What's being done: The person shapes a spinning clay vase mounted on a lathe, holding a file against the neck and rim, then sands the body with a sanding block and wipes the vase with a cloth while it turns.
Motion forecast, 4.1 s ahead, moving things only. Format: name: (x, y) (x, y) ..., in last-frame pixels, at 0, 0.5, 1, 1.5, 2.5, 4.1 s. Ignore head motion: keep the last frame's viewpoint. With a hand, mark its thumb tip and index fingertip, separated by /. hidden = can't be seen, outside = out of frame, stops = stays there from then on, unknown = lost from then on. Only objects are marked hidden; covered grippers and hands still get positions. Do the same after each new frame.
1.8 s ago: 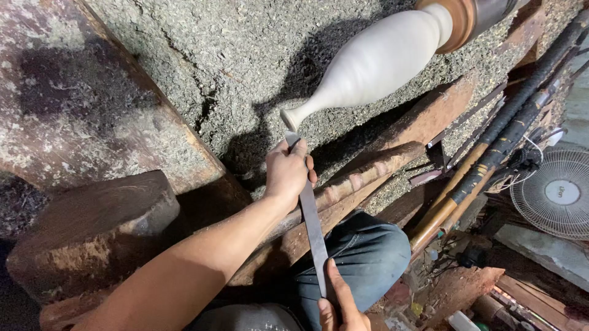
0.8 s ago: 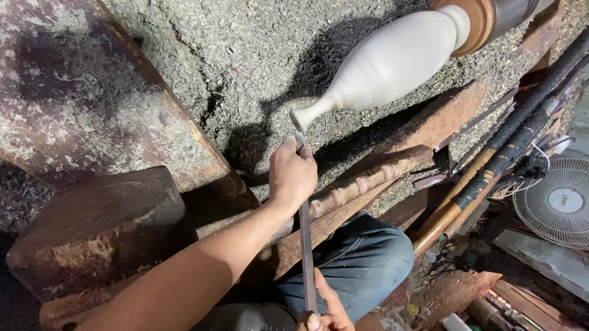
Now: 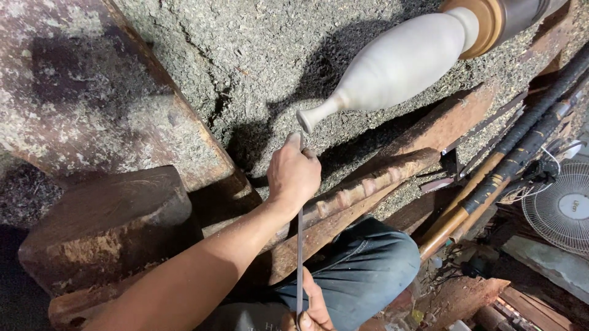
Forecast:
long flat steel chisel: (300, 239) (305, 236) (316, 227) (355, 225) (500, 140) (465, 135)
notched wooden tool rest pole: (278, 234) (278, 234) (278, 234) (278, 234) (278, 234) (213, 224)
left hand: (306, 156)/(305, 146) (310, 154)/(314, 154) (310, 153)/(300, 138) (335, 111)/(318, 92) (217, 98)/(203, 85) (283, 234)/(265, 184)
right hand: (300, 316)/(303, 271) (304, 317)/(317, 279) (328, 315)/(336, 278) (378, 290)/(378, 265) (457, 167)/(468, 155) unknown

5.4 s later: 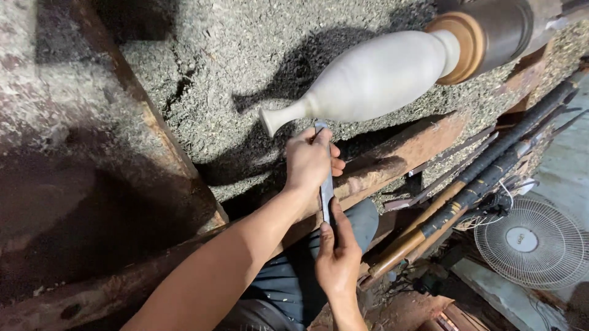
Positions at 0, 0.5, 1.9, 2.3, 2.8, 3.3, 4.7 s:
short flat steel scraper: (326, 179) (322, 176) (316, 176) (316, 175) (316, 173) (314, 173) (305, 174)
left hand: (327, 131)/(335, 138) (322, 128)/(329, 138) (311, 126)/(319, 135) (309, 126)/(317, 136) (308, 127)/(316, 136) (305, 125)/(313, 135) (297, 126)/(305, 129)
right hand: (324, 225)/(334, 203) (322, 222)/(332, 200) (322, 220)/(330, 198) (321, 219)/(330, 197) (323, 218)/(330, 197) (323, 217)/(330, 195) (315, 224)/(321, 200)

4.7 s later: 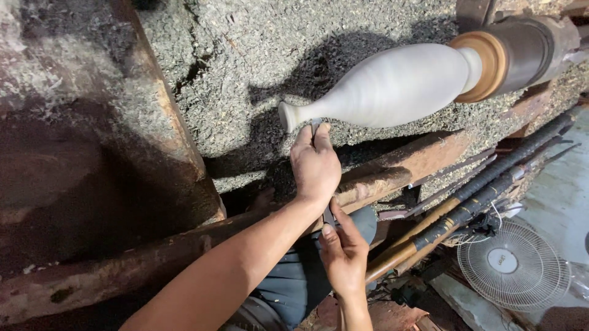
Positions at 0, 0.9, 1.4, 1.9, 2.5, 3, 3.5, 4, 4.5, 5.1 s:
short flat steel scraper: (323, 177) (330, 180) (335, 181) (334, 186) (331, 186) (329, 185) (325, 187) (320, 178) (314, 175) (314, 174)
left hand: (324, 127)/(330, 131) (336, 130)/(340, 136) (346, 132)/(349, 136) (350, 134)/(353, 140) (356, 137)/(359, 147) (348, 132)/(353, 142) (338, 131)/(343, 138) (321, 128)/(330, 134) (313, 121)/(322, 129) (315, 124)/(323, 134)

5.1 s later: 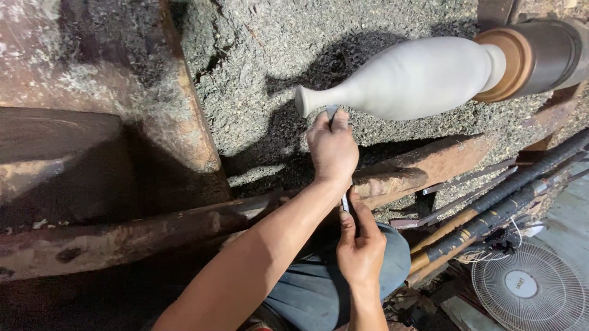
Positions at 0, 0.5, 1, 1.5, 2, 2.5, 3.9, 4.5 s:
left hand: (343, 111)/(351, 123) (334, 107)/(342, 114) (326, 107)/(336, 114) (320, 109)/(328, 113) (314, 116)/(322, 120) (311, 115)/(320, 119) (319, 112)/(326, 117) (327, 111)/(332, 122)

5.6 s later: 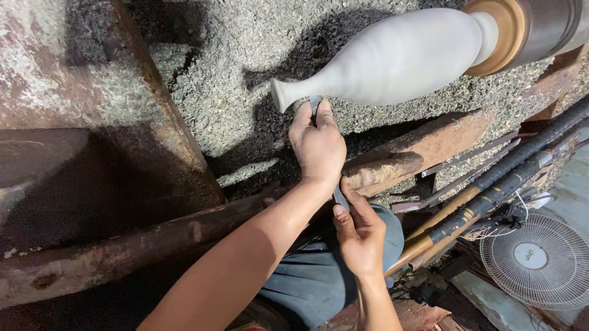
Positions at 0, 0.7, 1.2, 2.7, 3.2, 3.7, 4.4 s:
short flat steel scraper: (330, 158) (336, 160) (339, 166) (453, 183) stops
reddish sandpaper piece: hidden hidden hidden hidden (472, 225) (511, 325) (357, 292)
left hand: (325, 101)/(332, 108) (340, 102)/(342, 107) (357, 121)/(357, 120) unknown
right hand: (336, 210)/(343, 185) (339, 212)/(346, 187) (345, 219)/(353, 196) (448, 287)/(454, 284) (468, 232)/(464, 232) outside/(525, 324) (373, 289)/(367, 260)

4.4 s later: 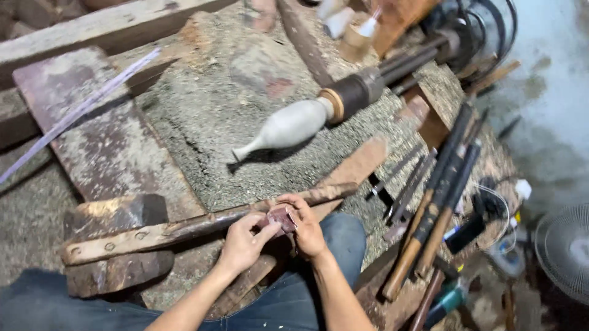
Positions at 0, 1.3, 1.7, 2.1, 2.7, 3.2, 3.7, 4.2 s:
reddish sandpaper piece: (281, 219) (262, 160) (262, 155) (259, 154) (244, 162) (250, 157) (245, 159) (244, 161)
left hand: (276, 229)/(271, 223) (192, 135)/(182, 146) (194, 138)/(185, 145) (192, 142)/(183, 146) (192, 145)/(180, 141) (191, 146)/(178, 139) (195, 146)/(183, 138) (198, 145)/(184, 137)
right hand: (284, 212)/(278, 203) (277, 161)/(268, 147) (274, 154)/(265, 138) (270, 147)/(266, 134) (253, 156)/(246, 147) (260, 148)/(252, 137) (253, 152)/(247, 138) (250, 160)/(245, 151)

